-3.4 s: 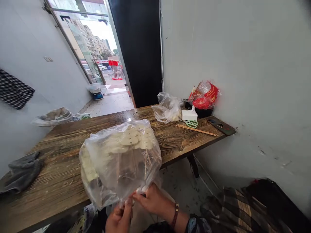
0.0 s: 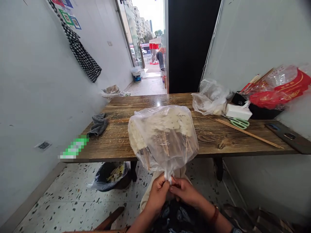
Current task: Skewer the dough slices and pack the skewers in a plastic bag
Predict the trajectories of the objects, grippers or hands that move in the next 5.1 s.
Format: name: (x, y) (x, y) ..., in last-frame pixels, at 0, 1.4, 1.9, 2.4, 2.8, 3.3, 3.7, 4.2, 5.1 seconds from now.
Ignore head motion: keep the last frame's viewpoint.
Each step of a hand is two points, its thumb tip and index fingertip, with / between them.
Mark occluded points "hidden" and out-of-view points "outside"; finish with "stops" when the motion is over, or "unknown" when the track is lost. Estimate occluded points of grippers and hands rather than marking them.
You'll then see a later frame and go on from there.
clear plastic bag of skewered dough slices: (164, 138) hidden (159, 127) (158, 131) (166, 129) (172, 129) (177, 124) (175, 125) (169, 137)

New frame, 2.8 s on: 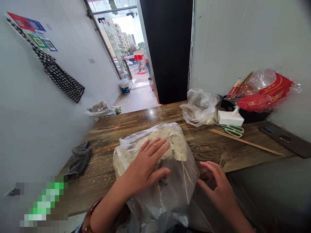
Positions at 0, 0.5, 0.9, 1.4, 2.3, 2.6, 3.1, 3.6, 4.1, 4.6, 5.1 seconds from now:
clear plastic bag of skewered dough slices: (155, 170) (163, 164) (168, 163) (164, 172) (158, 191) (157, 187) (160, 176) (159, 175) (160, 171) (160, 172) (162, 175)
left hand: (168, 171)/(172, 147) (179, 205)/(185, 181) (181, 182)/(190, 173) (189, 166)/(189, 163) (167, 146)/(168, 139) (172, 143)/(171, 138) (176, 147)/(176, 144) (188, 148)/(187, 144) (191, 150)/(189, 146) (193, 145)/(193, 141) (191, 161)/(187, 147)
right hand: (200, 178)/(200, 166) (205, 171)/(201, 173) (212, 174)/(209, 176) (192, 229)/(177, 211) (202, 214)/(186, 200) (187, 176)/(179, 175) (204, 171)/(200, 169) (193, 161)/(186, 158) (196, 158)/(194, 155) (201, 156)/(198, 154) (203, 158)/(201, 158)

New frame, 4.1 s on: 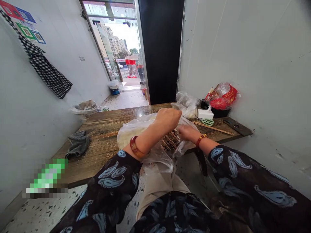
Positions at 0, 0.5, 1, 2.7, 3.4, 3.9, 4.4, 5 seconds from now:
clear plastic bag of skewered dough slices: (157, 139) (158, 139) (159, 141) (161, 139) (159, 142) (155, 151) stops
left hand: (178, 116)/(177, 118) (179, 114)/(179, 115) (178, 128)/(176, 121) (166, 112)/(168, 111) (170, 143)/(173, 141) (116, 164)/(107, 159) unknown
right hand: (181, 133)/(180, 134) (184, 130)/(183, 131) (185, 130)/(184, 132) (173, 131)/(172, 132) (196, 139)/(192, 136) (190, 172)/(188, 175) unknown

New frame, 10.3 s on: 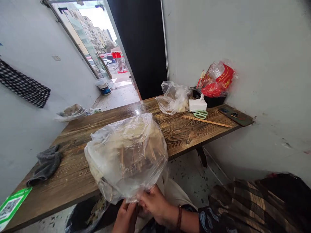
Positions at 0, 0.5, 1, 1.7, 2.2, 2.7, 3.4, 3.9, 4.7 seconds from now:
clear plastic bag of skewered dough slices: (127, 157) (126, 159) (126, 161) (133, 159) (132, 158) (133, 159) (133, 158) stops
left hand: (138, 197)/(140, 201) (134, 193)/(136, 193) (135, 201)/(140, 193) (139, 201)/(146, 202) (132, 206)/(138, 216) (147, 210)/(155, 219) (142, 201)/(147, 205) (141, 191)/(141, 192) (138, 206)/(146, 215)
right hand: (133, 192)/(139, 198) (135, 193)/(143, 198) (136, 192)/(144, 195) (141, 200)/(148, 213) (148, 187)/(151, 196) (147, 202)/(151, 210) (142, 198)/(150, 206) (144, 188)/(153, 198) (149, 200)/(148, 206)

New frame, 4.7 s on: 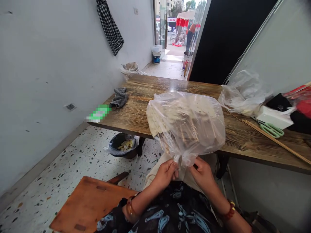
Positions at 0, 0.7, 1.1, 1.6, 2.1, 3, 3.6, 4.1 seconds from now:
left hand: (179, 162)/(179, 171) (182, 169)/(181, 160) (182, 164)/(182, 167) (182, 159)/(181, 166) (184, 158)/(184, 164) (183, 159)/(186, 161) (181, 160)/(183, 161) (170, 155)/(169, 157)
right hand: (187, 163)/(183, 167) (183, 163)/(182, 160) (182, 163)/(184, 162) (182, 164)/(182, 166) (183, 159)/(182, 162) (181, 159)/(183, 164) (184, 161)/(187, 172) (207, 159)/(203, 167)

